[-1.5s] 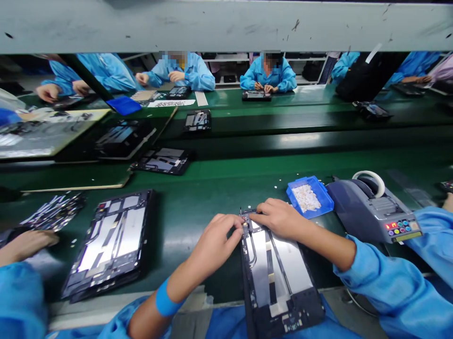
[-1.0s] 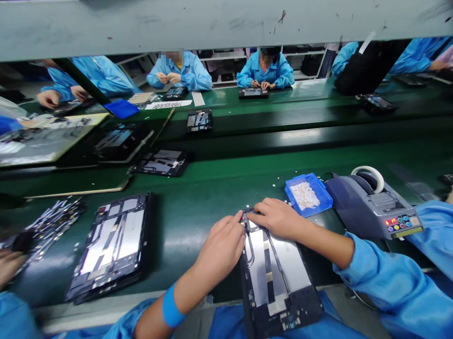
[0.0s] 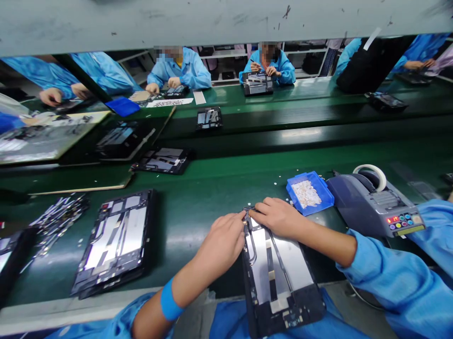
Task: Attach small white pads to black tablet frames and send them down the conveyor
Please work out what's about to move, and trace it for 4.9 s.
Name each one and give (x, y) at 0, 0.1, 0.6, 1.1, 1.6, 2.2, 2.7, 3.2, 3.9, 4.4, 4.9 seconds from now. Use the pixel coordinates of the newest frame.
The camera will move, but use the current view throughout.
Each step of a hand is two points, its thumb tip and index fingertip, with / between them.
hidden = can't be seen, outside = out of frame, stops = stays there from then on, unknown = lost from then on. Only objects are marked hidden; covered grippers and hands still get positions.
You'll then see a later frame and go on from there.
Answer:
left hand: (240, 232)/(246, 233) (240, 223)/(241, 228) (242, 235)/(245, 237) (241, 235)/(245, 237) (248, 215)/(246, 220) (246, 211)/(246, 217) (246, 213)/(247, 218) (247, 211)/(247, 218) (246, 214)/(243, 208) (243, 218)/(246, 211) (243, 225)/(245, 216)

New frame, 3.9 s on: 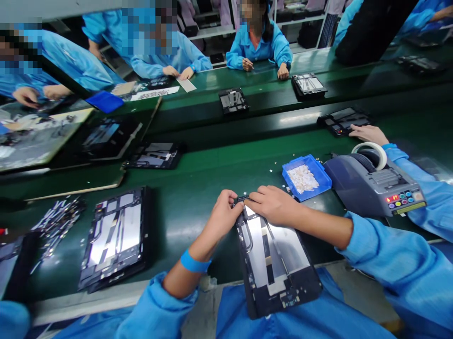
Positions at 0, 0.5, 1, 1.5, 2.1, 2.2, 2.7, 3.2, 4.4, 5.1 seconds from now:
black tablet frame with silver panel: (276, 254) (274, 254) (274, 255) (269, 256) (265, 256) (265, 253) (269, 257) stops
left hand: (240, 204)/(237, 199) (237, 208)/(239, 201) (237, 215)/(240, 206) (238, 217)/(241, 207) (239, 216)/(239, 206) (239, 215)/(239, 206) (240, 221)/(242, 211) (241, 224)/(247, 210) (237, 225)/(242, 215) (237, 224)/(242, 217)
right hand: (254, 208)/(249, 205) (254, 206)/(242, 199) (252, 202)/(244, 200) (243, 199)/(243, 204) (243, 201)/(245, 205) (244, 199)/(245, 204) (245, 195)/(244, 199) (240, 197)/(240, 199) (245, 203)/(247, 209) (251, 212)/(251, 214)

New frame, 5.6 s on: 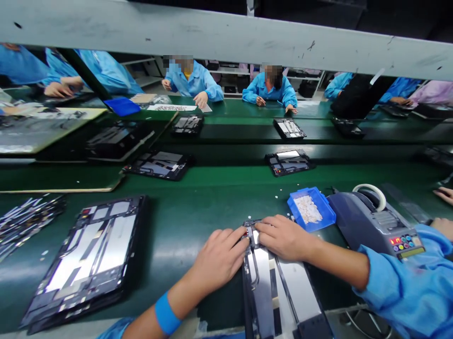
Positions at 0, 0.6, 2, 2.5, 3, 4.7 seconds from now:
black tablet frame with silver panel: (281, 285) (280, 283) (241, 301) (77, 250) (37, 271) (37, 271)
black tablet frame with silver panel: (290, 162) (290, 162) (290, 162) (266, 161) (250, 160) (273, 266)
left hand: (242, 249)/(248, 244) (241, 251)/(247, 245) (197, 288)/(188, 251) (58, 250)/(55, 241) (211, 213)/(211, 211) unknown
right hand: (263, 242)/(261, 242) (259, 245)/(260, 243) (276, 272)/(263, 242) unknown

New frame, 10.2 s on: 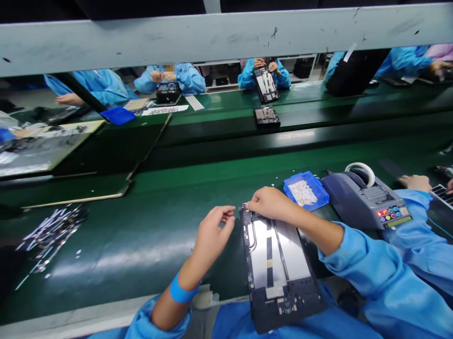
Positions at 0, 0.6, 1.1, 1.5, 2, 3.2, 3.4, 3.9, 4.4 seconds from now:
black tablet frame with silver panel: (280, 264) (277, 265) (279, 263) (278, 261) (280, 242) (281, 268) (279, 268) (279, 263) (282, 262)
left hand: (231, 216)/(235, 210) (238, 216)/(246, 208) (237, 217)/(248, 210) (238, 212)/(247, 209) (255, 199)/(244, 207) (254, 214)/(250, 207) (248, 206)/(247, 211) (246, 215)/(248, 221) (250, 205)/(250, 210)
right hand: (248, 203)/(255, 213) (251, 203)/(256, 210) (251, 202)/(254, 206) (255, 216)/(248, 215) (400, 230)/(397, 236) (258, 214)/(258, 220) (256, 212)/(252, 219) (261, 207)/(253, 205) (262, 207)/(256, 206)

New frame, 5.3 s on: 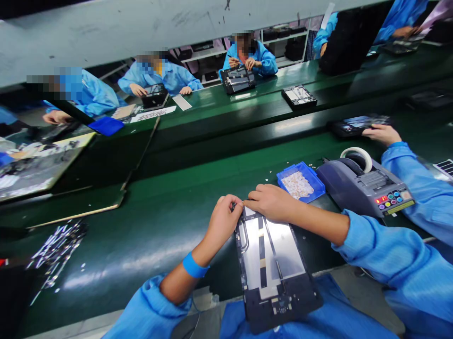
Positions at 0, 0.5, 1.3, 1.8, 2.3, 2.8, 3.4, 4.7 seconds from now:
black tablet frame with silver panel: (273, 265) (273, 264) (259, 269) (126, 255) stops
left hand: (240, 203)/(241, 206) (242, 205)/(240, 201) (231, 261)/(220, 234) (111, 240)/(106, 238) (234, 220)/(241, 222) (239, 225)/(238, 217) (237, 228)/(236, 220) (240, 223)/(235, 213)
right hand: (254, 206)/(249, 206) (254, 206)/(253, 207) (284, 264)/(272, 242) (263, 211)/(256, 206) (258, 212)/(252, 210) (244, 219)/(242, 220) (244, 222)/(243, 225) (260, 215)/(258, 218)

